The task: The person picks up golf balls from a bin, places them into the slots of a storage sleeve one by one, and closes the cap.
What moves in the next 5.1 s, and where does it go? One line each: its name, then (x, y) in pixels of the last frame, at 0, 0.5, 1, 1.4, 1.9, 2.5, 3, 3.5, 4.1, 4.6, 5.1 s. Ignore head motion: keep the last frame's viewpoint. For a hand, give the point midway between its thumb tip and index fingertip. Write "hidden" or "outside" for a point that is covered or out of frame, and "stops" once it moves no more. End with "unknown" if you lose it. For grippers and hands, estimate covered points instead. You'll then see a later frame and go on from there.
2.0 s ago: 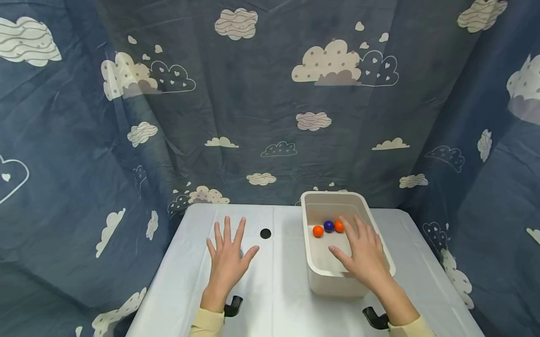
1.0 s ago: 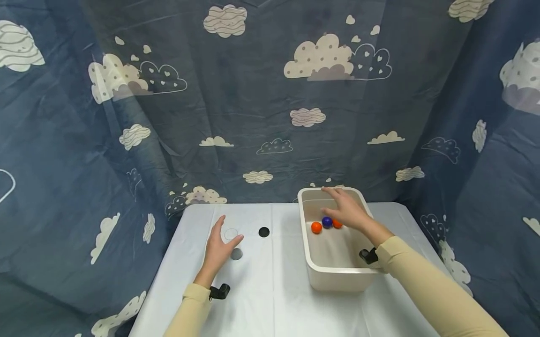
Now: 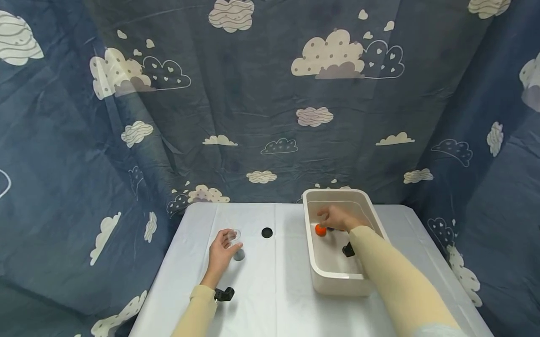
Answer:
clear plastic storage sleeve: (236, 245) (237, 245) (236, 245) (236, 246) (234, 247) (239, 243) (248, 239) (258, 242) (263, 247) (263, 248) (259, 248)
orange golf ball: (321, 229) (319, 231) (321, 236) (322, 230) (326, 223) (325, 216) (312, 215) (289, 225) (280, 231) (252, 260) (250, 261)
left hand: (247, 236) (247, 237) (248, 240) (247, 239) (247, 239) (253, 237) (263, 235) (271, 240) (277, 245) (277, 245) (271, 245)
right hand: (327, 219) (326, 231) (328, 236) (329, 232) (333, 226) (330, 218) (316, 216) (294, 227) (285, 231) (290, 221) (311, 202)

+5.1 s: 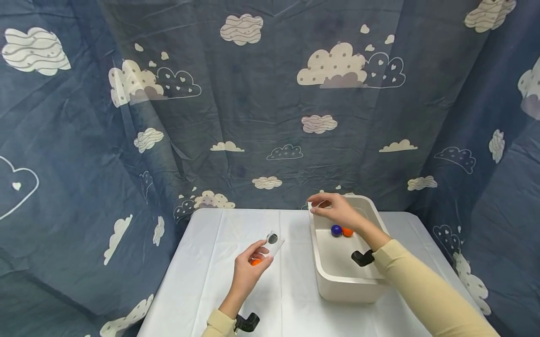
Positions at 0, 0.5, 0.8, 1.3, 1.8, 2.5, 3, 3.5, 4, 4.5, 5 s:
orange golf ball: (348, 231) (348, 231) (348, 231) (342, 233) (337, 234) (340, 229) (334, 224) (332, 216) (318, 220) (303, 230) (292, 238)
right hand: (316, 206) (331, 207) (336, 214) (346, 228) (342, 236) (346, 232) (339, 228) (336, 219) (321, 223) (307, 233) (296, 240)

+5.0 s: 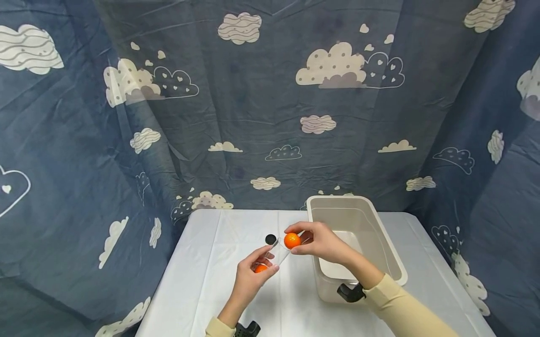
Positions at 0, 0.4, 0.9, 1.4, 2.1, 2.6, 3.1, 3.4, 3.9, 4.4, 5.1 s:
clear plastic storage sleeve: (271, 257) (272, 257) (271, 258) (269, 260) (266, 262) (266, 261) (263, 261) (262, 260) (259, 262) (260, 262) (265, 263)
orange golf ball: (262, 269) (260, 270) (260, 271) (258, 272) (257, 272) (256, 272) (254, 271) (252, 271) (251, 271) (251, 271) (256, 273)
orange golf ball: (292, 241) (271, 262) (270, 263) (268, 263) (266, 264) (266, 263) (263, 262) (262, 262) (259, 262) (260, 263) (265, 264)
left hand: (283, 254) (283, 255) (282, 256) (279, 257) (278, 257) (278, 257) (275, 256) (273, 255) (271, 256) (271, 256) (277, 258)
right hand: (296, 242) (295, 243) (297, 238) (305, 216) (322, 205) (327, 217) (328, 229) (329, 232) (324, 236) (327, 233) (327, 225)

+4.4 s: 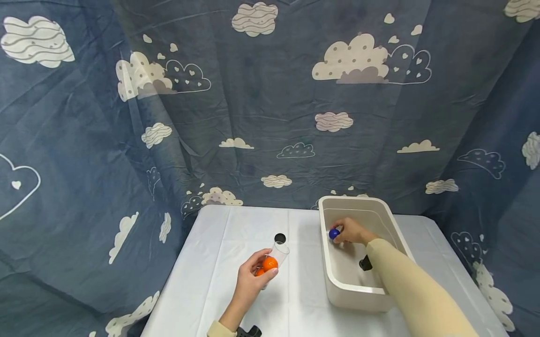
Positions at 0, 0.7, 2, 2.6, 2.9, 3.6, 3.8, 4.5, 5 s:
clear plastic storage sleeve: (270, 264) (275, 266) (277, 269) (277, 269) (277, 269) (276, 274) (272, 273) (257, 274) (253, 274)
orange golf ball: (261, 273) (265, 275) (268, 278) (268, 279) (267, 280) (266, 282) (263, 281) (248, 283) (245, 283)
orange golf ball: (270, 265) (275, 267) (277, 270) (277, 271) (277, 271) (276, 274) (272, 274) (257, 275) (253, 275)
blue golf ball: (334, 234) (335, 226) (325, 232) (305, 248) (298, 252) (285, 264) (282, 263) (264, 264) (259, 264)
left hand: (282, 258) (287, 260) (289, 264) (289, 264) (289, 264) (289, 268) (286, 268) (269, 268) (264, 268)
right hand: (340, 235) (340, 228) (330, 233) (309, 249) (303, 252) (300, 256) (298, 256) (288, 248) (285, 243)

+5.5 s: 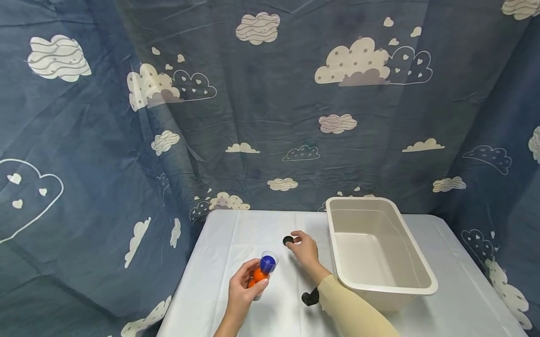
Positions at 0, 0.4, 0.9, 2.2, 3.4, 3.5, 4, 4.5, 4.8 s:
clear plastic storage sleeve: (261, 274) (261, 274) (258, 273) (264, 276) (273, 277) (274, 277) (279, 279) (283, 281) (284, 283)
orange golf ball: (253, 284) (253, 283) (251, 282) (257, 284) (266, 286) (266, 286) (271, 287) (274, 291) (274, 292)
orange golf ball: (261, 275) (261, 275) (258, 274) (264, 277) (273, 278) (274, 278) (279, 279) (283, 283) (284, 285)
blue golf ball: (267, 264) (267, 264) (265, 263) (270, 266) (280, 267) (281, 268) (286, 269) (291, 274) (292, 276)
black round cap: (288, 241) (288, 240) (288, 241) (296, 259) (301, 263) (303, 261) (305, 259) (305, 267) (305, 271)
left hand: (272, 268) (272, 268) (269, 267) (274, 270) (285, 272) (286, 272) (291, 273) (296, 278) (298, 280)
right hand: (296, 237) (297, 238) (294, 239) (303, 259) (303, 262) (304, 261) (305, 258) (302, 265) (303, 270)

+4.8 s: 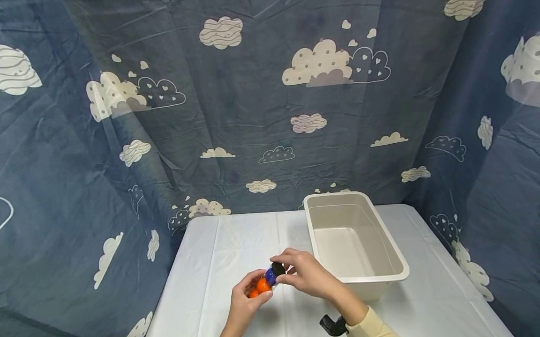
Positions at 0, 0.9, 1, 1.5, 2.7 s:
clear plastic storage sleeve: (264, 284) (265, 290) (264, 291) (266, 291) (260, 273)
orange golf ball: (254, 294) (254, 298) (253, 298) (255, 298) (262, 280)
orange golf ball: (264, 286) (265, 291) (264, 292) (266, 292) (260, 273)
blue golf ball: (272, 276) (274, 283) (273, 283) (275, 283) (258, 266)
black round cap: (278, 270) (280, 276) (280, 277) (281, 277) (257, 259)
left hand: (277, 279) (278, 285) (278, 285) (280, 285) (270, 266)
right hand: (281, 268) (282, 277) (282, 279) (283, 279) (299, 271)

